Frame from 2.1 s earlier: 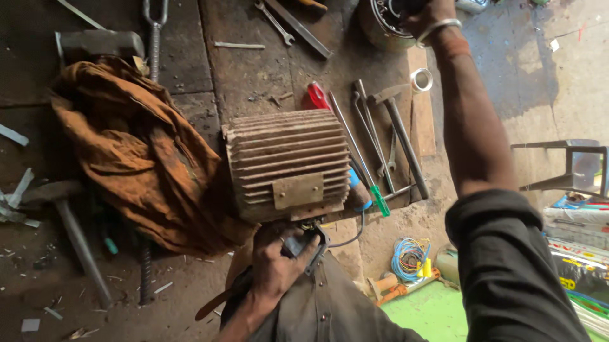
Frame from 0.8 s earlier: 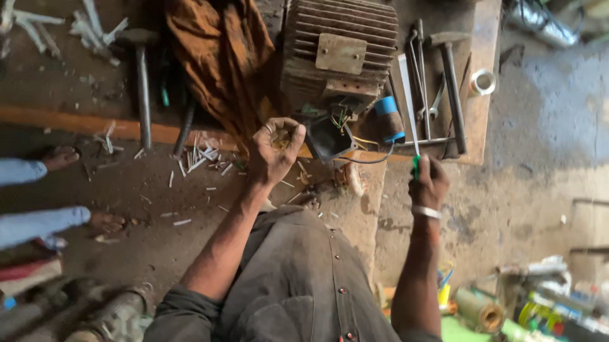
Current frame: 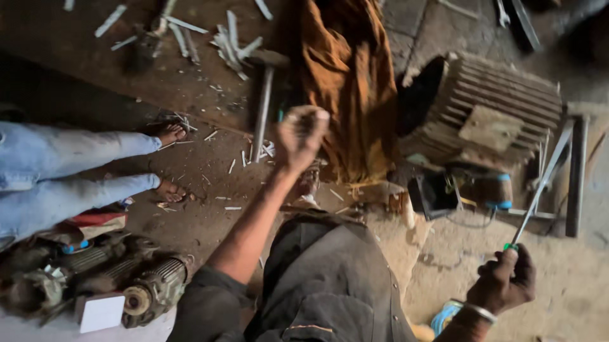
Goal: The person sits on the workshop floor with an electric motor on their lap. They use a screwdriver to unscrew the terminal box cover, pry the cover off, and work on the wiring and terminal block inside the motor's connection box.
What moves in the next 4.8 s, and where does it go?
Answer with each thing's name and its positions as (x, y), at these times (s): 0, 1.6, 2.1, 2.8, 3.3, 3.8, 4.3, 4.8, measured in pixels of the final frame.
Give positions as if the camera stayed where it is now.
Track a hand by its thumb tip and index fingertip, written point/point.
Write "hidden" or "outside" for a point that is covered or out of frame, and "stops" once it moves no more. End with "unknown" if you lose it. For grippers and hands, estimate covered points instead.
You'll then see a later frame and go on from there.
green-handled screwdriver: (529, 214) hidden (514, 225) (558, 189) stops
metal pliers: hidden hidden hidden (378, 170) (476, 282) (482, 274) (423, 256) (445, 216)
right hand: (511, 252)/(513, 245) (541, 213)/(555, 212) (501, 226)/(525, 220) (480, 238)/(482, 230) (489, 324)/(470, 261) (452, 274)/(471, 247) (417, 280)/(418, 267) (450, 251)/(427, 222)

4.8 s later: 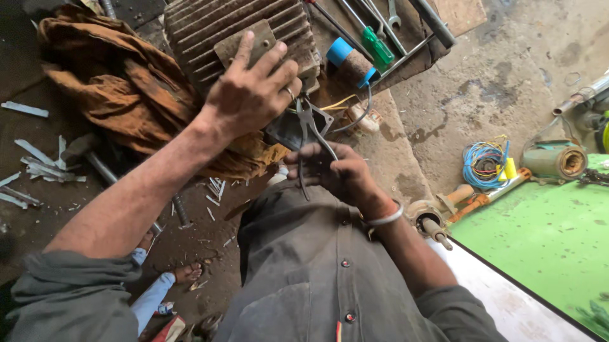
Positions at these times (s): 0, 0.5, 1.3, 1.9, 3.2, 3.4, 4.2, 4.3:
metal pliers: (308, 136) (302, 133) (325, 143) (324, 154) (323, 158) (308, 147) stops
black terminal box: (297, 128) (297, 128) (297, 128) (297, 128) (314, 131) (305, 131) (289, 133) (290, 133)
left hand: (291, 86)/(289, 80) (280, 93)/(287, 92) (288, 90)/(287, 80) (292, 107)/(271, 104) (292, 109)/(291, 103) (291, 125)/(286, 110) (276, 119)/(270, 112) (277, 119)/(271, 110)
right hand: (333, 161)/(304, 152) (329, 166)/(298, 146) (329, 177)/(312, 166) (340, 183)/(317, 168) (337, 194)/(313, 179) (332, 181)/(298, 164) (331, 168)/(299, 160) (330, 166)/(297, 160)

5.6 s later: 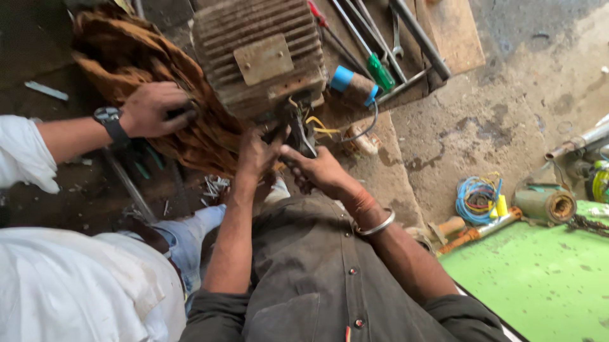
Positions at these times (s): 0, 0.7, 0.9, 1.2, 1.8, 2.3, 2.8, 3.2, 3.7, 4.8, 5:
metal pliers: (301, 135) (308, 139) (305, 143) (302, 146) (302, 145) (306, 148) (312, 169) (326, 169) (385, 155) (337, 138) (334, 138)
black terminal box: (293, 141) (298, 144) (301, 144) (300, 148) (298, 153) (299, 152) (302, 154) (305, 153) (322, 139) (304, 148) (304, 152)
left hand: (287, 131)/(285, 124) (286, 128)/(279, 119) (289, 133)/(289, 123) (288, 137)/(293, 129) (290, 137)/(297, 128) (292, 137)/(295, 131) (292, 144)/(298, 136) (291, 134)/(299, 122) (311, 116)/(304, 105) (302, 126)/(308, 118) (301, 130)/(307, 120)
right hand: (283, 149)/(293, 164) (311, 157)/(315, 157) (306, 169)/(295, 163) (300, 169)/(285, 163) (268, 164)/(284, 180) (281, 167)/(292, 173) (309, 197)/(311, 194) (338, 196)/(317, 186) (375, 167)/(386, 155) (370, 154)/(338, 150) (372, 155)/(339, 150)

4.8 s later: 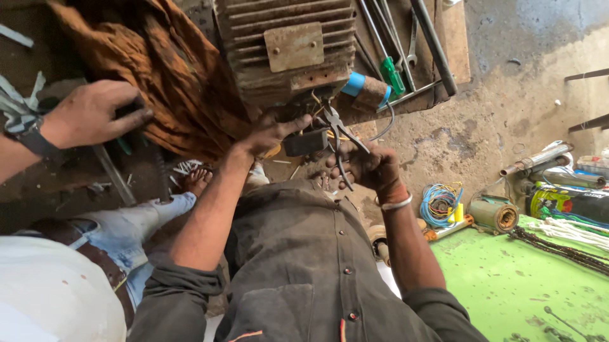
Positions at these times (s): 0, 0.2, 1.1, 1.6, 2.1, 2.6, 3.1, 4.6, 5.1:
metal pliers: (341, 138) (337, 136) (330, 130) (332, 131) (334, 131) (343, 152) (372, 161) (329, 138) (338, 138)
black terminal box: (305, 143) (305, 147) (300, 148) (297, 149) (302, 149) (310, 147) (305, 146) (284, 151) (296, 149)
left hand: (309, 120)/(312, 111) (307, 124)/(311, 114) (311, 129)/(311, 119) (305, 118)/(306, 114) (308, 123)/(322, 110) (317, 114)/(328, 116) (296, 115)/(300, 111) (288, 124)/(284, 121) (293, 124)/(296, 123)
right hand: (372, 158)/(341, 150) (372, 159)/(340, 150) (353, 157)/(337, 141) (334, 158)/(325, 142) (329, 134)/(336, 156) (351, 170)/(341, 165) (385, 184)/(359, 172) (342, 172)/(327, 159) (358, 162)/(329, 151)

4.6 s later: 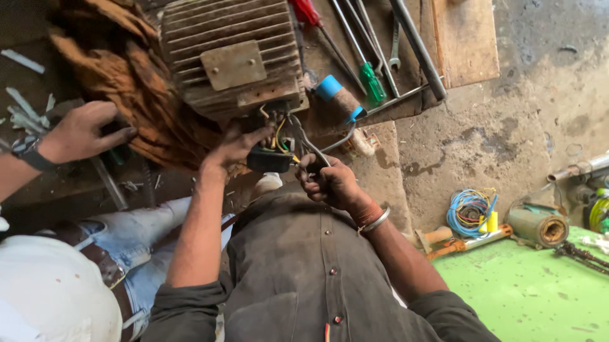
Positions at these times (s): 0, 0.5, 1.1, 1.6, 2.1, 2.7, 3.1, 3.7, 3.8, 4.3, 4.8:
green-handled screwdriver: (359, 51) (359, 51) (359, 51) (359, 51) (359, 51) (359, 51) (359, 51) (362, 48) (363, 51) (365, 158) (327, 195)
metal pliers: (307, 147) (311, 148) (308, 147) (306, 139) (322, 150) (334, 157) (388, 86) (338, 67) stops
black terminal box: (270, 159) (287, 156) (291, 157) (287, 160) (300, 158) (303, 149) (293, 134) (287, 142) stops
left hand: (271, 132)/(271, 129) (282, 131)/(288, 129) (285, 125)/(291, 125) (283, 123)/(293, 121) (289, 127)/(295, 130) (288, 140)/(291, 128) (277, 140)/(262, 119) (282, 143)/(279, 139) (294, 148)/(284, 132) (301, 149)/(310, 131) (293, 121)/(299, 116)
right hand: (319, 182)/(303, 168) (331, 172)/(304, 161) (312, 162)/(312, 157) (297, 153)/(309, 162) (335, 160)/(325, 153) (350, 167)/(340, 150) (408, 94)/(393, 72) (371, 79)/(384, 66) (371, 85)/(381, 72) (388, 210)/(382, 199) (352, 242)/(348, 226)

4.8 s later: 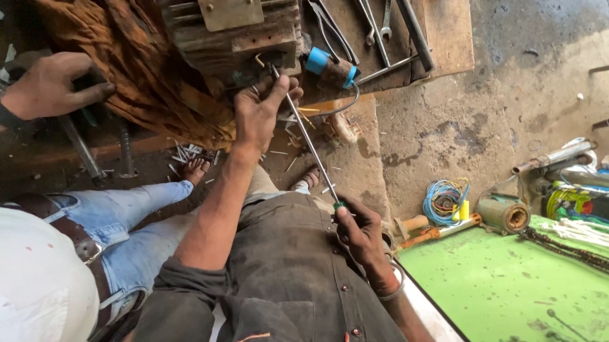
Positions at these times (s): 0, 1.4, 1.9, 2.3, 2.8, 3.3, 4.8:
green-handled screwdriver: (318, 160) (304, 170) (301, 175) (297, 171) (301, 173) (297, 172) (303, 177)
left hand: (284, 82)/(290, 78) (289, 86)/(293, 85) (287, 88)/(292, 89) (283, 87)/(290, 89) (277, 85)/(286, 89) (274, 85)/(284, 90) (292, 129)/(309, 117)
right hand: (341, 210)/(337, 196) (318, 225)/(326, 208) (314, 226)/(312, 212) (306, 230)/(314, 215) (305, 230)/(315, 221) (302, 229)/(314, 214) (320, 234)/(323, 216)

